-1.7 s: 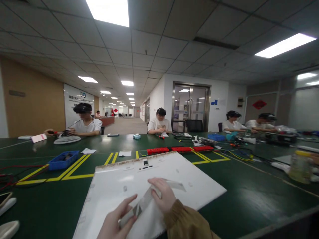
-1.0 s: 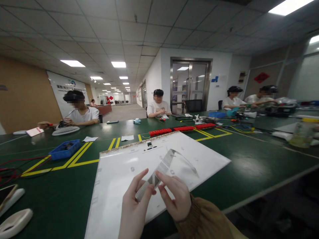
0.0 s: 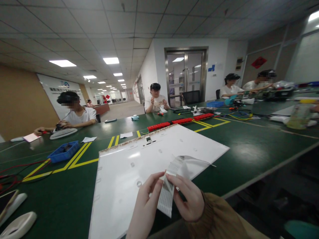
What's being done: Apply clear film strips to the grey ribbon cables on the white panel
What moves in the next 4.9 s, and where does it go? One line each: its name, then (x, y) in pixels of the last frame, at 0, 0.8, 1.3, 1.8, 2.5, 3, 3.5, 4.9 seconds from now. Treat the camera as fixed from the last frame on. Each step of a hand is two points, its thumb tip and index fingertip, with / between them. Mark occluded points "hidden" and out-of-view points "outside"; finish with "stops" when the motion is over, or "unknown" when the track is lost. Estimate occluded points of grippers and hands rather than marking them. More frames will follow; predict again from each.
grey ribbon cable with blue tip: (179, 159) (176, 160) (177, 155) (179, 150) (178, 152) (171, 155) (170, 154) (177, 163)
left hand: (163, 180)/(167, 177) (163, 181)/(162, 196) (170, 187)/(174, 195) (158, 178)/(162, 185) (151, 175)/(156, 174) (151, 180)/(158, 174) (148, 180)/(150, 171) (159, 184)/(161, 183)
right hand: (177, 188)/(166, 177) (168, 206)/(164, 178) (171, 198)/(164, 178) (171, 189)/(165, 176) unknown

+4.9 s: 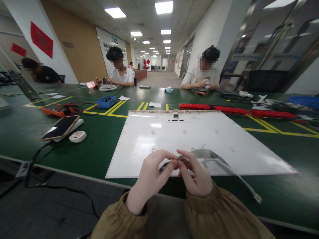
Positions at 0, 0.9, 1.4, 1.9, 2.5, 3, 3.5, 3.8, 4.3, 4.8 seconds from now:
grey ribbon cable with blue tip: (205, 153) (202, 160) (201, 143) (205, 139) (211, 142) (212, 168) (207, 182) (209, 191) (183, 174) (176, 160)
left hand: (174, 161)/(177, 162) (161, 151)/(163, 145) (167, 154)/(170, 147) (166, 155)/(173, 148) (163, 155)/(167, 153) (149, 156)/(153, 147) (147, 149)/(158, 150) (193, 181)/(208, 178) (196, 176)/(206, 167) (182, 159)/(197, 164)
right hand: (182, 162)/(179, 151) (179, 165)/(174, 151) (181, 166)/(178, 151) (186, 170)/(192, 152) (223, 165)/(254, 150) (236, 169)/(255, 155) (238, 174)/(239, 166) (222, 173)/(224, 170) (210, 170)/(216, 174) (212, 162)/(264, 157)

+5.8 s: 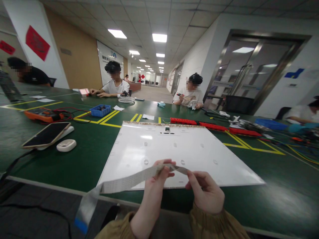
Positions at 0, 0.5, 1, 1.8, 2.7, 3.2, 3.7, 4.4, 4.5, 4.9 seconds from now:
grey ribbon cable with blue tip: (160, 169) (169, 169) (174, 171) (170, 168) (169, 176) (168, 173) (159, 158) (152, 152) stops
left hand: (168, 164)/(169, 159) (168, 163)/(172, 161) (176, 170)/(181, 169) (176, 169)/(178, 163) (183, 182)/(183, 184) (165, 177)/(167, 177) (140, 154)/(142, 159) (129, 154)/(132, 148) (132, 154)/(132, 146) (130, 158)/(129, 148)
right hand: (189, 170)/(191, 175) (192, 179)/(189, 182) (192, 182)/(189, 174) (182, 187)/(179, 170) (188, 182)/(184, 181) (180, 174)/(179, 183) (163, 151)/(164, 157) (160, 148)/(158, 150) stops

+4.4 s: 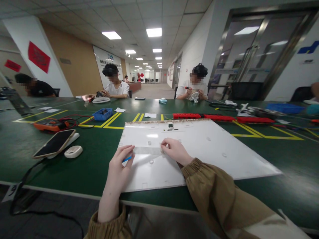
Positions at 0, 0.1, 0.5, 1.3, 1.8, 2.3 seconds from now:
left hand: (132, 155)/(135, 148) (135, 155)/(135, 147) (135, 158)/(133, 149) (138, 161)/(137, 155) (142, 162)/(140, 153) (142, 162)/(140, 153)
right hand: (164, 146)/(162, 148) (164, 147)/(162, 147) (165, 147)/(165, 147) (168, 143)/(163, 140) (165, 144)/(162, 147) (167, 143)/(165, 143)

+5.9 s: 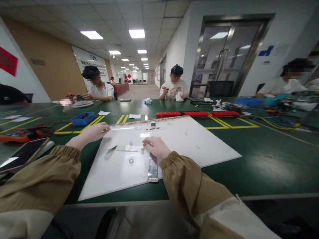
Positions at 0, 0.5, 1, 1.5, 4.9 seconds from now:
left hand: (108, 131)/(110, 132) (128, 138)/(130, 136) stops

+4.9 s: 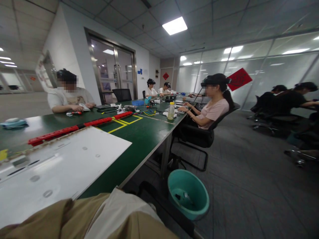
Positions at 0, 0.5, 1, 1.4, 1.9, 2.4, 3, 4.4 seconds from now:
grey ribbon cable with blue tip: hidden hidden outside (11, 168) (42, 165) (48, 165) (39, 166) (44, 167)

